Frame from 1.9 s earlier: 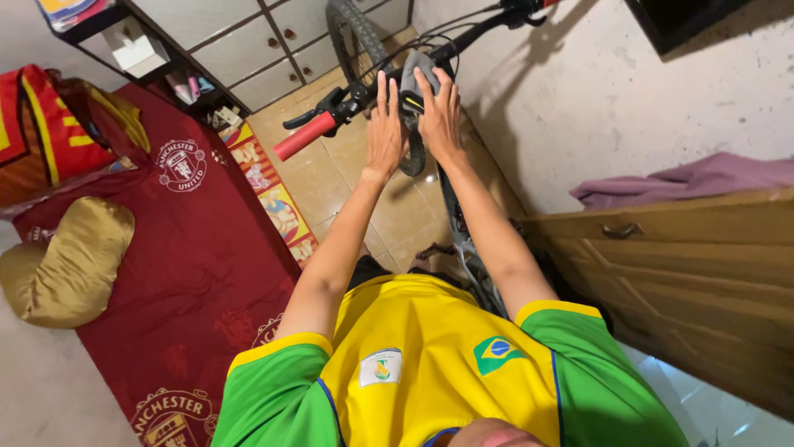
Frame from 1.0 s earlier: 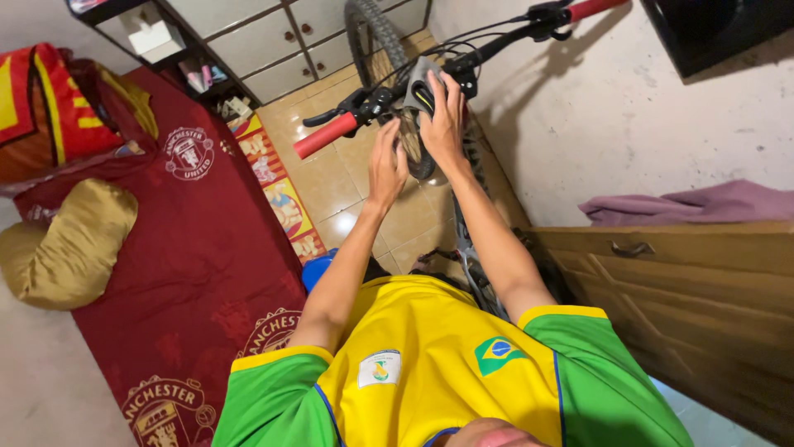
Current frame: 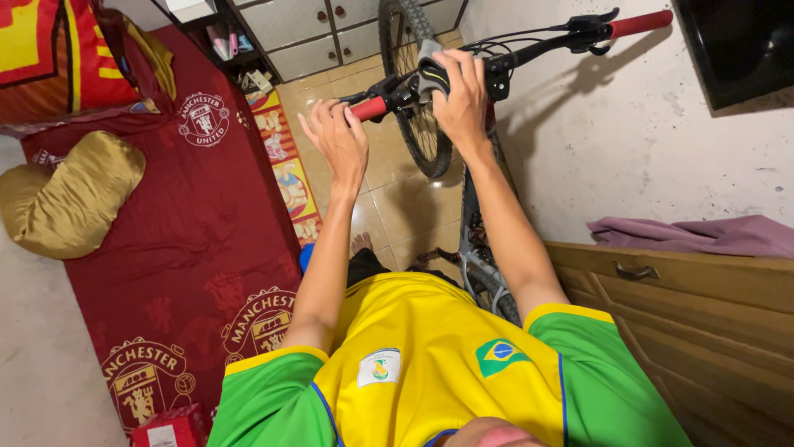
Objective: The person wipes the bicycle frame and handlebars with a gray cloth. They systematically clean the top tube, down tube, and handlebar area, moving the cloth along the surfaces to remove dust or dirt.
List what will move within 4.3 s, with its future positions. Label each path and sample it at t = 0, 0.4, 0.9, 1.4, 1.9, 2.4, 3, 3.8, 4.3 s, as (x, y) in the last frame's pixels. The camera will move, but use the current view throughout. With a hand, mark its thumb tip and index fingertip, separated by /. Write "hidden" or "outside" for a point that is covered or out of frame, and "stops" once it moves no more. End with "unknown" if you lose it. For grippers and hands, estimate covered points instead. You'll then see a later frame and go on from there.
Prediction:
gray cleaning cloth: (432, 70) (453, 68) (468, 69) (476, 69) (492, 60) (544, 42) (561, 35) (586, 29) (597, 23)
left hand: (350, 113)/(346, 106) (383, 107)/(373, 94) (389, 104)/(374, 89) (412, 108)/(406, 78) (445, 102)/(451, 72) (467, 114)/(470, 65) (518, 75)/(515, 49) (527, 68)/(528, 43) (524, 66)/(525, 46)
right hand: (442, 89)/(437, 57) (456, 92)/(462, 50) (463, 92)/(473, 53) (480, 97)/(485, 53) (495, 92)/(495, 49) (546, 68)/(550, 27) (560, 60)/(570, 13) (573, 63)/(595, 16) (589, 55)/(614, 9)

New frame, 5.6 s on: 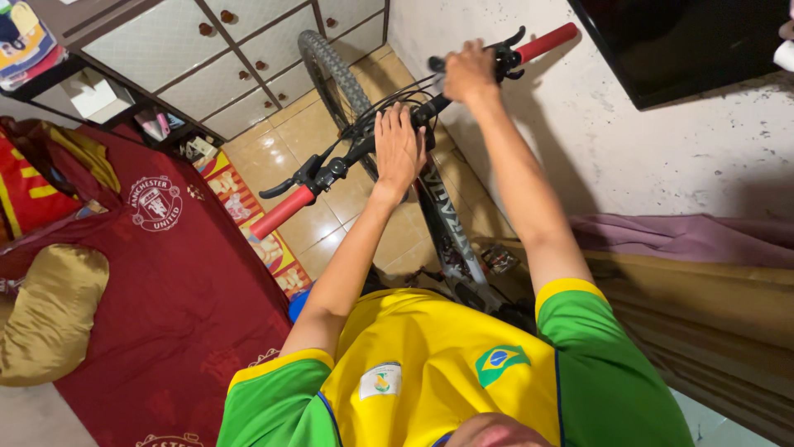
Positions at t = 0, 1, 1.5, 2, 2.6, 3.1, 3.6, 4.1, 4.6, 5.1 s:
gray cleaning cloth: (448, 73) (401, 103) (441, 148) (450, 188) (431, 169) (451, 197) (463, 234) (443, 184) (468, 237) (449, 198)
left hand: (422, 127)/(406, 105) (402, 124)/(397, 95) (427, 174)/(428, 143) (417, 195)/(425, 163) (417, 184)/(424, 157) (409, 197)/(433, 171) (418, 207)/(433, 174) (420, 198)/(431, 174) (414, 204)/(436, 177) (412, 207)/(432, 177)
right hand: (456, 76)/(453, 62) (408, 123)/(403, 98) (434, 172)/(448, 146) (455, 209)/(458, 182) (420, 178)/(434, 159) (446, 194)/(464, 191) (450, 241)/(470, 230) (430, 192)/(449, 179) (456, 239)/(474, 228) (431, 217)/(452, 197)

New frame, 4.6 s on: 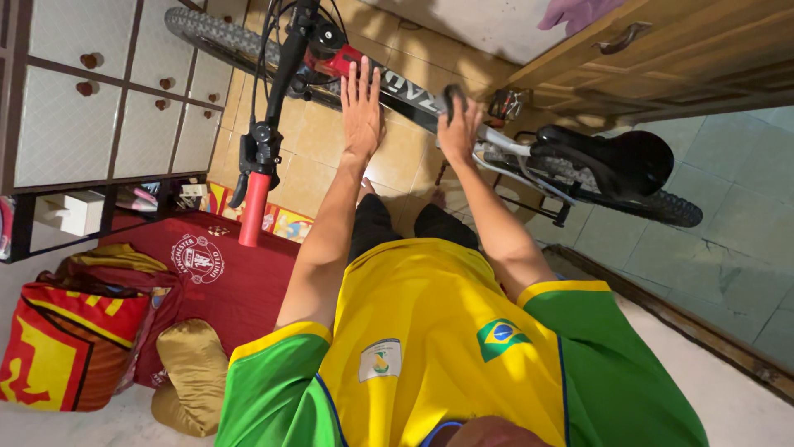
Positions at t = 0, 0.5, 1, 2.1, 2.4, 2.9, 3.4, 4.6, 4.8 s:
gray cleaning cloth: (453, 103) (405, 77) (496, 131) (455, 99) (371, 62) (486, 120) (373, 63) (374, 64) (444, 101)
left hand: (376, 109)/(375, 65) (378, 114)/(373, 68) (380, 112)/(375, 68) (372, 111)/(362, 67) (376, 108)/(359, 69) (369, 114)/(360, 68) (363, 100)/(349, 63) (352, 118)/(345, 76) (372, 131)/(374, 96)
right hand: (443, 113)/(452, 89) (402, 110)/(407, 74) (485, 136)/(506, 114) (451, 109)/(458, 81) (371, 93)/(370, 51) (473, 134)/(491, 106) (374, 93)/(374, 53) (375, 106)/(369, 64) (437, 121)/(447, 88)

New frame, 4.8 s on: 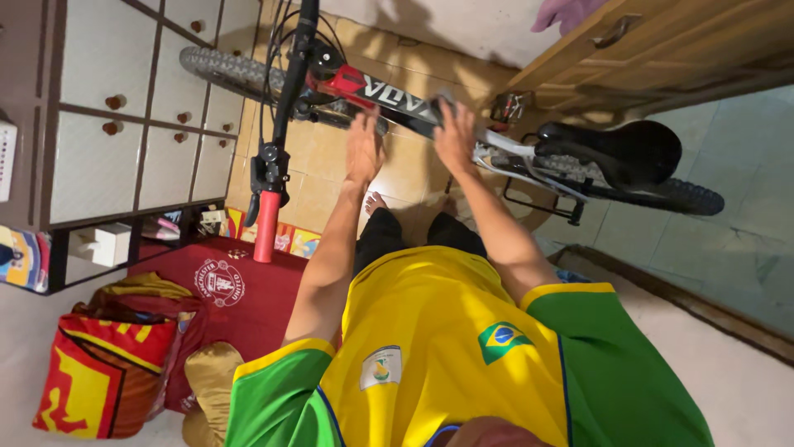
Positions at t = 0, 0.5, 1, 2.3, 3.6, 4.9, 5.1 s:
gray cleaning cloth: (442, 109) (436, 103) (466, 114) (435, 101) (454, 97) (598, 130) (663, 139)
left hand: (374, 145)/(374, 111) (393, 188)/(396, 172) (400, 128)/(403, 110) (395, 127)/(397, 89) (430, 126)/(430, 90) (552, 142)/(563, 118) (552, 143)/(562, 119)
right hand: (437, 129)/(443, 97) (428, 123)/(436, 91) (461, 131)/(468, 101) (425, 127)/(435, 95) (450, 121)/(455, 87) (580, 148)/(598, 129) (637, 149)/(662, 133)

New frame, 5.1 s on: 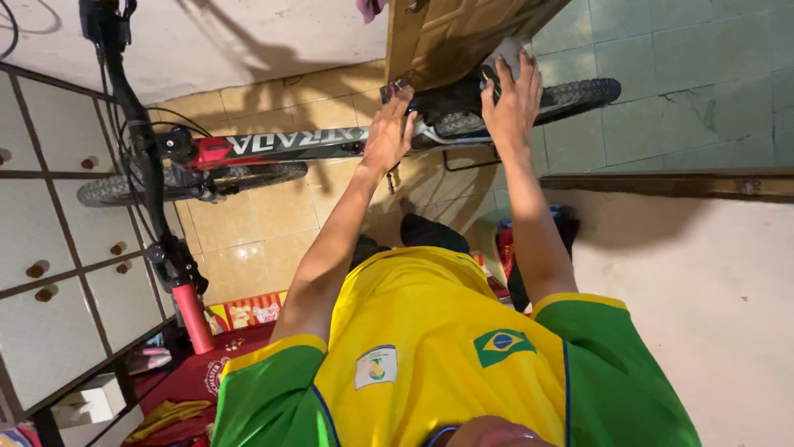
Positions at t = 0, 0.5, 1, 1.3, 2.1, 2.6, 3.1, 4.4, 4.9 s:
gray cleaning cloth: (502, 65) (434, 83) (468, 74) (465, 77) (491, 65) (447, 81) (488, 62) (519, 66) (447, 91)
right hand: (488, 84)/(497, 60) (430, 106)/(433, 81) (457, 96)/(463, 72) (460, 103)/(466, 76) (478, 88)/(488, 61) (442, 103)/(447, 78) (472, 82)/(484, 58) (505, 90)/(517, 64) (442, 123)/(445, 94)

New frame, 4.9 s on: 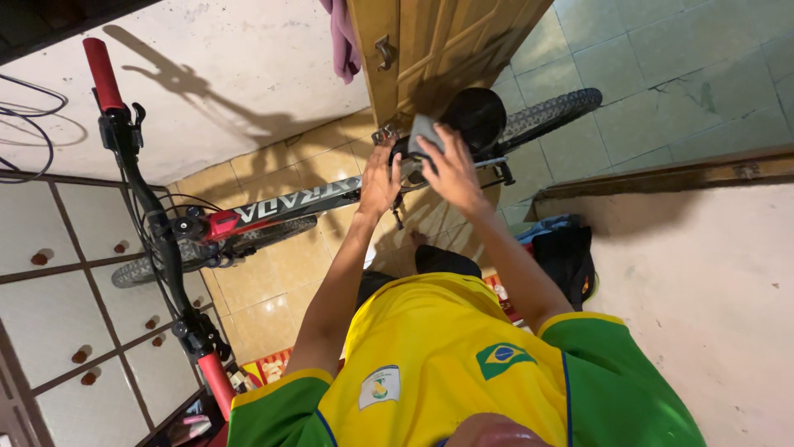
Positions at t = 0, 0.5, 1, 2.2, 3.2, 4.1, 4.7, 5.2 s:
gray cleaning cloth: (424, 135) (439, 118) (486, 100) (378, 133) (280, 188) (293, 188) (345, 172) (261, 205)
left hand: (397, 156)/(392, 137) (396, 156)/(391, 137) (397, 158)/(391, 138) (357, 170)/(357, 148) (285, 224)/(263, 203) (280, 230)/(256, 205) (284, 233)/(237, 210) (260, 224)/(235, 207)
right hand: (425, 164)/(422, 139) (429, 139)/(436, 117) (475, 123)/(483, 98) (380, 153)/(376, 132) (285, 199)/(276, 182) (298, 193)/(295, 175) (344, 176)/(338, 161) (271, 222)/(255, 201)

